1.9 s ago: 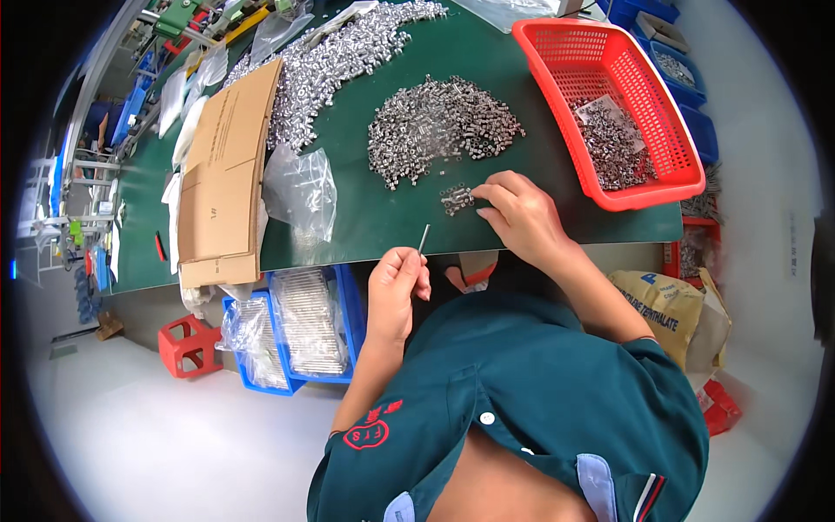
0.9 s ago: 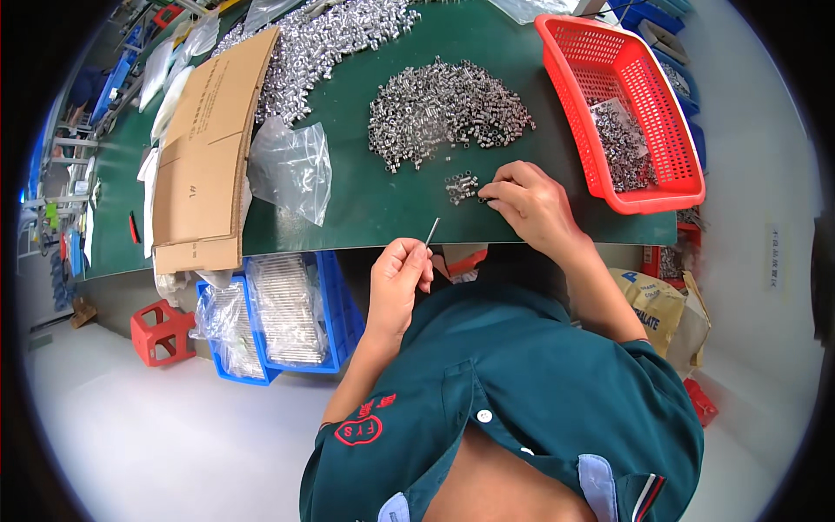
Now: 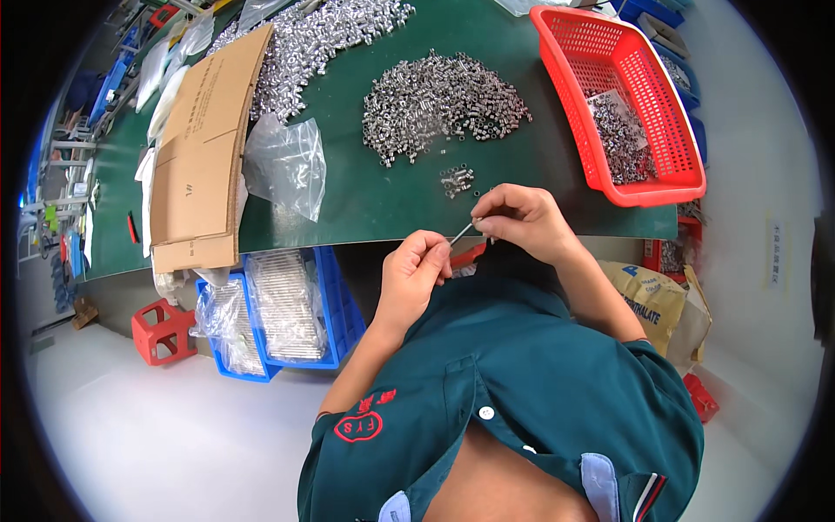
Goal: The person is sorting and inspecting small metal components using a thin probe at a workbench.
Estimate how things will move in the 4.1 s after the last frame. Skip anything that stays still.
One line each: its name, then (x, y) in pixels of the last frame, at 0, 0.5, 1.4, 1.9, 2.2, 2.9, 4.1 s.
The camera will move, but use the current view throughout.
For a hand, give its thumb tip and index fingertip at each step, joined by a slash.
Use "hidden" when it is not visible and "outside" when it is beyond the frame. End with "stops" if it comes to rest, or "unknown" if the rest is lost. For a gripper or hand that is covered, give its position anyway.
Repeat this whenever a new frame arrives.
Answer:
thin metal probe: (459, 235) (462, 247) (454, 238) (455, 243) (455, 243) (454, 256) (449, 233)
small metal sleeve: (476, 221) (478, 238) hidden hidden hidden hidden hidden
small metal sleeve: hidden (492, 191) (483, 197) (465, 232) (466, 233) (461, 252) hidden
left hand: (445, 246)/(448, 250) (446, 253)/(448, 258) (440, 246)/(443, 256) (442, 250)/(446, 260) (445, 250)/(446, 258) (440, 251)/(445, 269) (432, 239)/(437, 252)
right hand: (483, 224)/(479, 213) (483, 242)/(484, 232) (495, 198)/(493, 189) (473, 232)/(469, 228) (475, 232)/(475, 226) (470, 254)/(468, 244) (471, 218)/(469, 213)

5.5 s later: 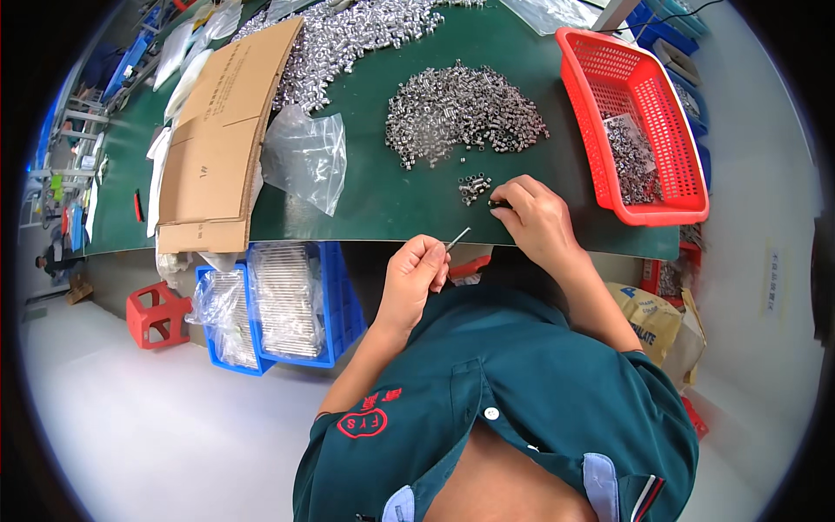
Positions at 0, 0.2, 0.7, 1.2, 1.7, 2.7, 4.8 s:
small metal sleeve: (492, 204) (490, 203) (486, 226) (479, 249) (479, 250) (483, 238) hidden
right hand: (500, 210)/(501, 200) (498, 209)/(499, 199) (488, 228)/(492, 220) (485, 251)/(488, 242) (485, 252)/(491, 242) (495, 243)/(492, 228) (491, 198)/(488, 189)

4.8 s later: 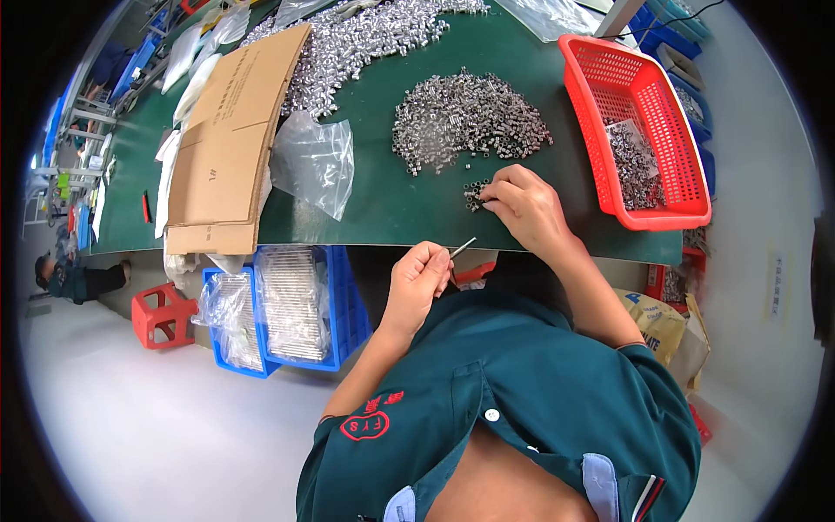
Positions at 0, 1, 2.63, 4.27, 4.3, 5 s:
right hand: (495, 204)/(492, 194) (491, 252)/(489, 241) (494, 222)/(493, 216) (482, 254)/(482, 245) (482, 256)/(481, 246) (495, 219)/(493, 210)

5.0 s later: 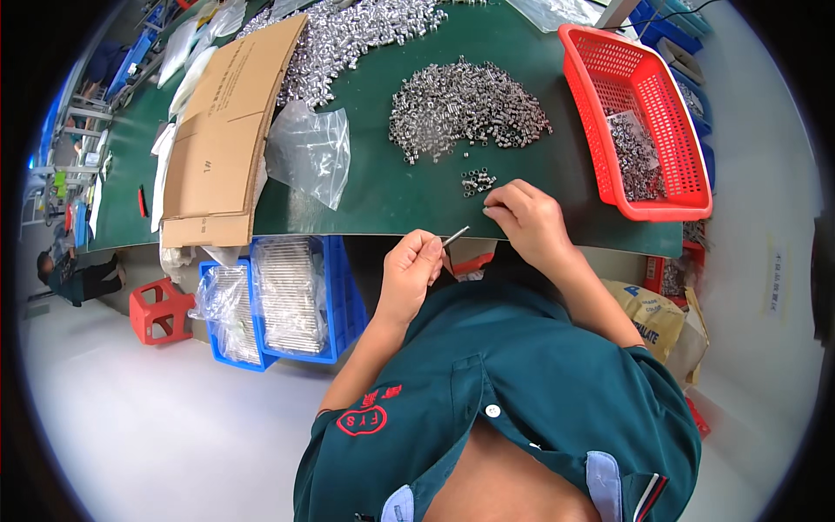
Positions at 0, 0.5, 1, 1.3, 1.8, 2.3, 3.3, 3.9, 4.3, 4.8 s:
thin metal probe: (454, 238) (464, 242) (519, 218) (584, 194) (624, 164) (628, 151) (624, 134) (468, 160) (435, 222) (441, 225)
small metal sleeve: (485, 205) (479, 232) (548, 214) (622, 197) (658, 167) (657, 154) (642, 145) hidden hidden hidden
left hand: (439, 241)/(442, 256) (448, 242)/(449, 259) (503, 214)/(497, 230) (571, 184)/(560, 202) (613, 154)/(603, 173) (621, 137)/(611, 160) (616, 115)/(600, 134) (465, 180)/(472, 184) (433, 238)/(437, 237) (439, 242)/(444, 241)
right hand: (495, 210)/(493, 201) (484, 234)/(481, 226) (549, 216)/(553, 207) (612, 205)/(622, 191) (648, 169)/(656, 163) (647, 161)/(653, 148) (640, 159)/(645, 145) (574, 219)/(580, 207) (503, 195)/(498, 181) (513, 196)/(508, 186)

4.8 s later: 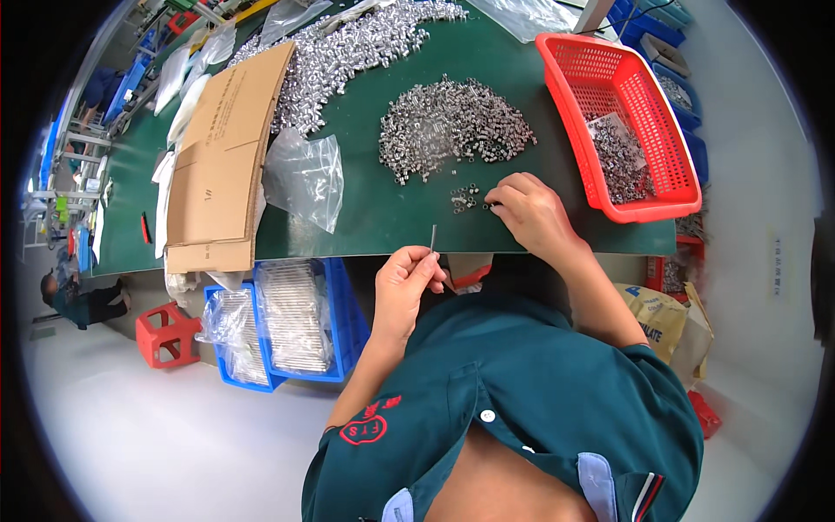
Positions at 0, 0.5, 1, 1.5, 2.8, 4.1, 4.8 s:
thin metal probe: (433, 240) (447, 243) (460, 246) (467, 261) (467, 249) hidden (469, 248)
small metal sleeve: hidden hidden hidden hidden hidden (487, 203) (485, 237)
right hand: (501, 207)/(496, 198) (513, 209)/(513, 199) (495, 226)/(493, 218) (486, 254)/(486, 246) (506, 220)/(506, 212) (508, 202)/(498, 197) (495, 233)/(486, 229)

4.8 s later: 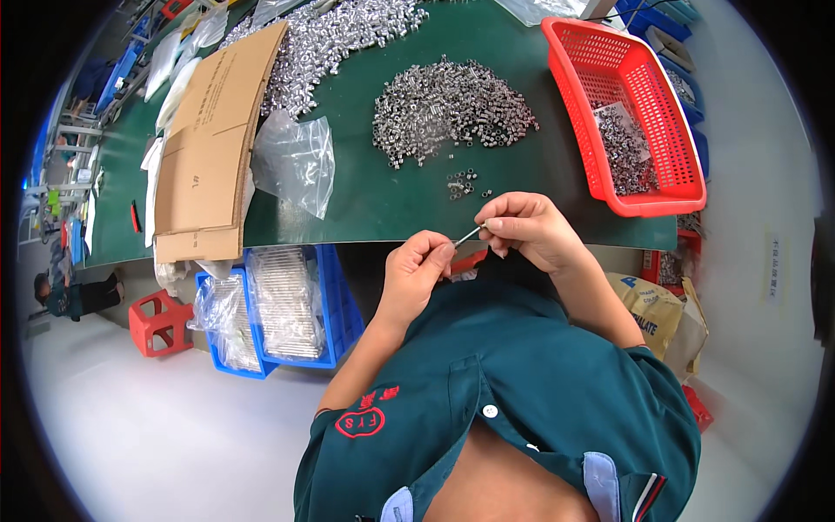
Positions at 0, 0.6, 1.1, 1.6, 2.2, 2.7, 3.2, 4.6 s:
small metal sleeve: (483, 226) (472, 229) (471, 239) (473, 237) (472, 237) hidden hidden hidden
right hand: (493, 222)/(483, 218) (478, 232)/(470, 228) (479, 241)/(482, 232) (479, 244)/(483, 232) (480, 246)/(476, 235) (500, 198)/(495, 186) (489, 233)/(487, 223) (482, 215)/(479, 207)

